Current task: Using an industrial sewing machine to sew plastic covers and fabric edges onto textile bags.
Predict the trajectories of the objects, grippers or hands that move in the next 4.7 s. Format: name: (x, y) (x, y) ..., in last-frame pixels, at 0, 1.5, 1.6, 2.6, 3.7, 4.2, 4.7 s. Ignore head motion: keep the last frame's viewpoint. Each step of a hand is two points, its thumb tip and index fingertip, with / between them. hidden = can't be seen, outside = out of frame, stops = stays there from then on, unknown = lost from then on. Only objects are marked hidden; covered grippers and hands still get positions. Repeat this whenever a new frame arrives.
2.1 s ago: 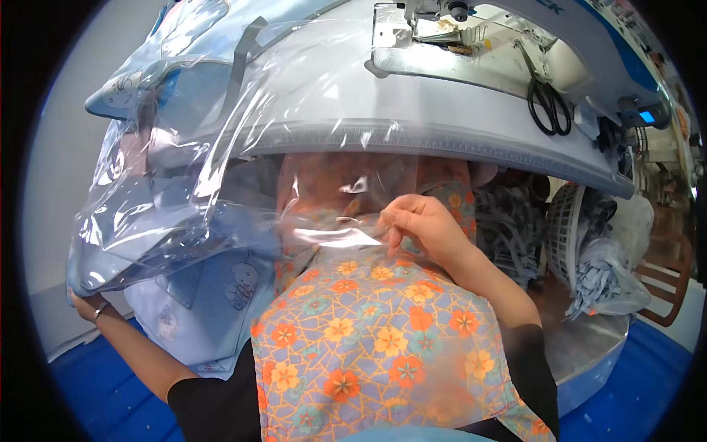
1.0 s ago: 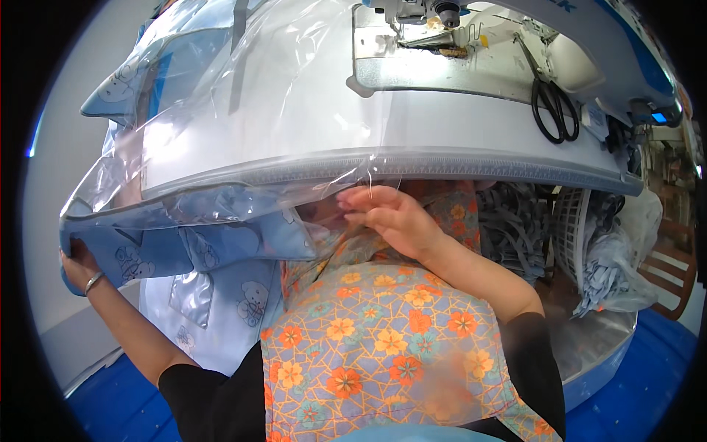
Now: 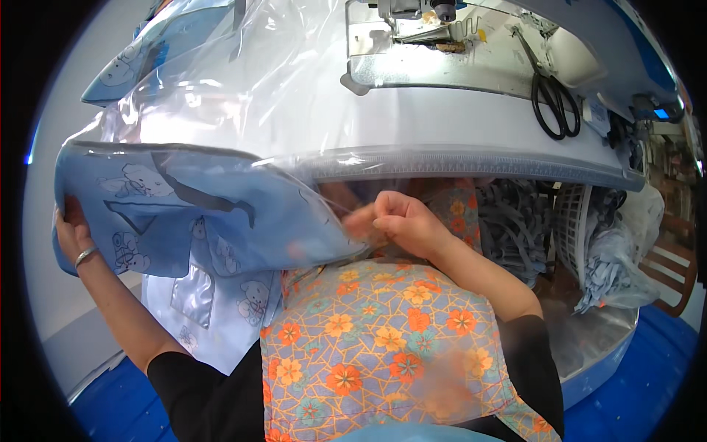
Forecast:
blue fabric cover with gray trim and clear plastic panel: (193, 188) (222, 134) (222, 134) (235, 128) (233, 126) (220, 137) (227, 142)
black-handled scissors: (549, 93) (549, 93) (549, 93) (549, 93) (533, 70) (542, 111) (420, 81)
left hand: (60, 207)/(64, 195) (387, 93)/(401, 69) (387, 90)/(401, 67) (404, 66)/(396, 52) (397, 67)/(383, 35) (359, 38)/(367, 26) (358, 46)/(366, 20)
right hand: (375, 223)/(377, 222) (341, 216)/(325, 216) (341, 214)/(325, 214) (382, 208)/(367, 202) (526, 65)/(531, 60) (551, 123)/(534, 90) (406, 45)/(381, 74)

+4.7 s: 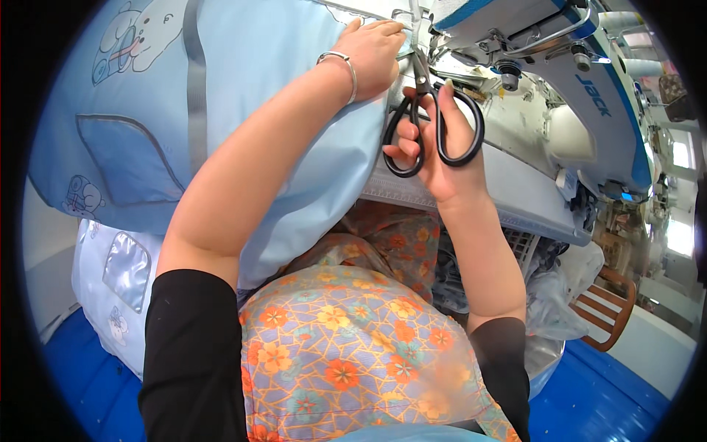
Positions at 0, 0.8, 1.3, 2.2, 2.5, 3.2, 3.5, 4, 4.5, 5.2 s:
blue fabric cover with gray trim and clear plastic panel: (210, 110) (199, 108) (208, 96) (197, 112) (199, 108) (196, 107) (196, 110) (199, 112) (196, 117) (270, 104)
black-handled scissors: (430, 110) (477, 145) (452, 112) (434, 120) (418, 105) (430, 101) (434, 108) (443, 114) (540, 148) (546, 179)
left hand: (385, 55)/(401, 33) (396, 71)/(394, 57) (392, 59)/(393, 58) (365, 57)/(372, 46) (369, 51)/(379, 45) (369, 53)/(379, 45) (376, 61)/(382, 50) (381, 69)/(384, 59) unknown
right hand: (450, 82)/(405, 95) (461, 153)/(477, 126) (462, 128)/(462, 92) (432, 142)/(449, 100) (413, 127)/(429, 80) (431, 126)/(434, 80) (440, 136)/(445, 88) (450, 140)/(450, 97) (523, 174)/(528, 146) (372, 215)/(364, 200)

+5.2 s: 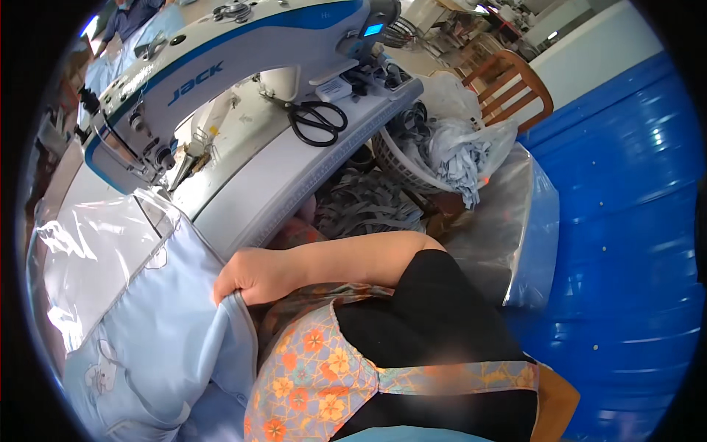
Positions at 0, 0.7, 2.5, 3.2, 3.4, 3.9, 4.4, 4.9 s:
blue puppy-print fabric panel with pocket: outside outside outside outside (139, 339) (138, 329) (132, 328) (123, 344)
clear plastic sheet: (486, 232) hidden hidden hidden hidden hidden (490, 241) (476, 247)
right hand: (234, 308)/(224, 307) (83, 250)/(84, 250) (216, 275)/(194, 272) (215, 317)/(173, 289) (214, 301)/(184, 262) (232, 247)/(210, 232) (472, 270)/(470, 263) (455, 235)/(461, 239)

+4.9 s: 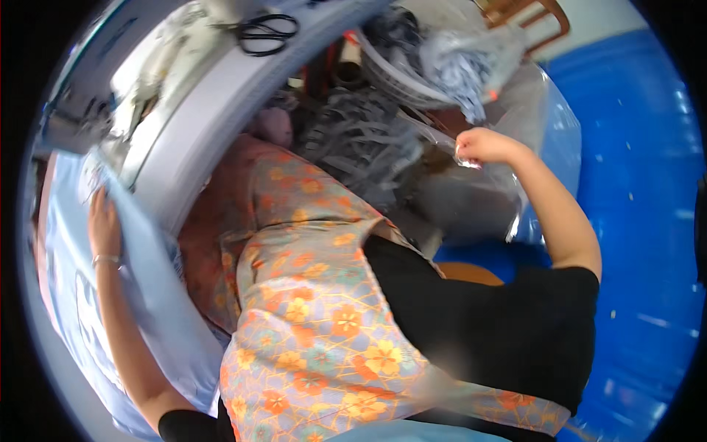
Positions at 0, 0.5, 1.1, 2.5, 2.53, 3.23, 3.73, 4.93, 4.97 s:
blue puppy-print fabric panel with pocket: (122, 293) (136, 287) (134, 287) (134, 287) (134, 287) (141, 289) (139, 273) (160, 306) (161, 306)
clear plastic sheet: (486, 171) (98, 159) (127, 324) (118, 323) (122, 317) (118, 299) (122, 266) (143, 309) (144, 309)
left hand: (107, 203)/(102, 187) (117, 192)/(115, 184) (148, 417)/(139, 413) unknown

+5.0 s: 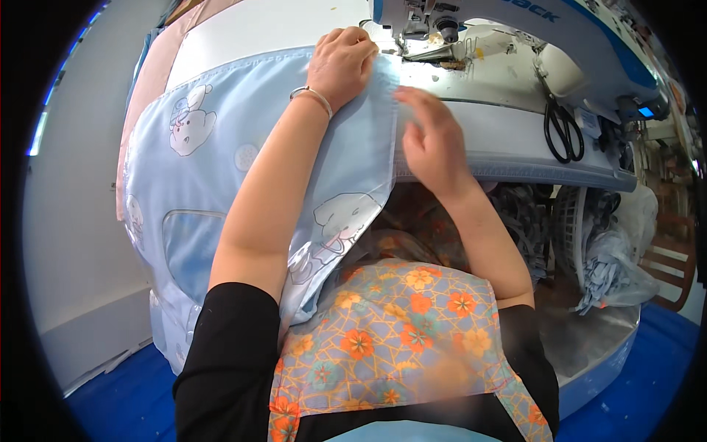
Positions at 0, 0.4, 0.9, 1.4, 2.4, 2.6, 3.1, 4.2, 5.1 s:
blue puppy-print fabric panel with pocket: (249, 182) (250, 182) (252, 180) (254, 182) (261, 186) (264, 186) (274, 173) (270, 158) (266, 161)
clear plastic sheet: (249, 188) (252, 187) (255, 183) (258, 185) (268, 191) (271, 198) (279, 178) (272, 150) (261, 161)
left hand: (374, 54)/(372, 51) (384, 60)/(375, 61) (391, 62)/(382, 55) (390, 87)/(397, 70) (392, 79)/(392, 63) (389, 93)/(389, 64) (393, 112)/(405, 84) (403, 111)/(404, 82) (392, 106)/(398, 85)
right hand: (407, 127)/(392, 107) (385, 145)/(373, 129) (389, 164)/(373, 143) (406, 159)/(388, 148) (407, 201)/(393, 187) (406, 201)/(393, 193) (415, 176)/(397, 169) (422, 169)/(396, 156) (423, 170)/(395, 151)

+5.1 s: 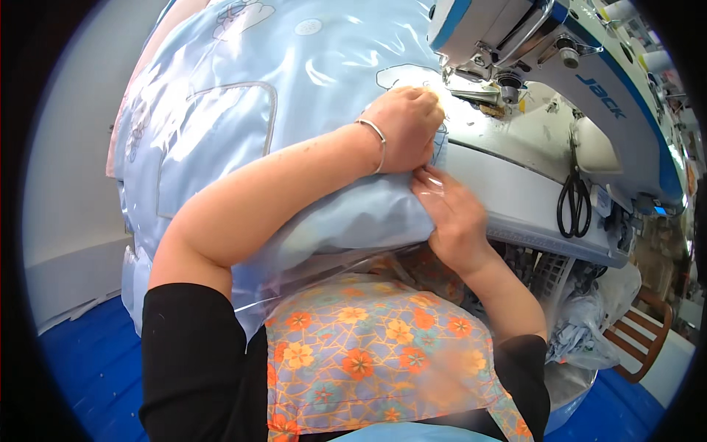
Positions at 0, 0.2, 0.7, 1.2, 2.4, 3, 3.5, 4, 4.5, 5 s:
blue puppy-print fabric panel with pocket: (276, 144) (278, 132) (325, 146) (324, 154) (283, 151) (292, 139) (288, 143) (295, 134) (297, 136) (272, 112)
clear plastic sheet: (276, 152) (277, 141) (311, 146) (309, 155) (281, 162) (290, 149) (287, 154) (293, 145) (294, 153) (272, 136)
gray fabric strap: hidden hidden hidden hidden (369, 133) (325, 175) (342, 103) (343, 99) (324, 87) (324, 87)
left hand: (425, 131)/(436, 111) (417, 128)/(425, 111) (398, 156)/(429, 113) (398, 134)/(405, 124) (427, 108)/(430, 106) (432, 110)/(441, 97) (429, 120)/(444, 103) (429, 115)/(443, 100) (258, 113)/(249, 89) (277, 34)/(277, 15)
right hand: (438, 206)/(417, 182) (405, 235)/(386, 211) (569, 273)/(573, 269) (574, 269)/(575, 274) (401, 150)/(415, 113) (412, 172)/(415, 134) (438, 196)/(426, 177) (439, 185)/(428, 169) (449, 141)/(441, 130) (380, 166)/(367, 142)

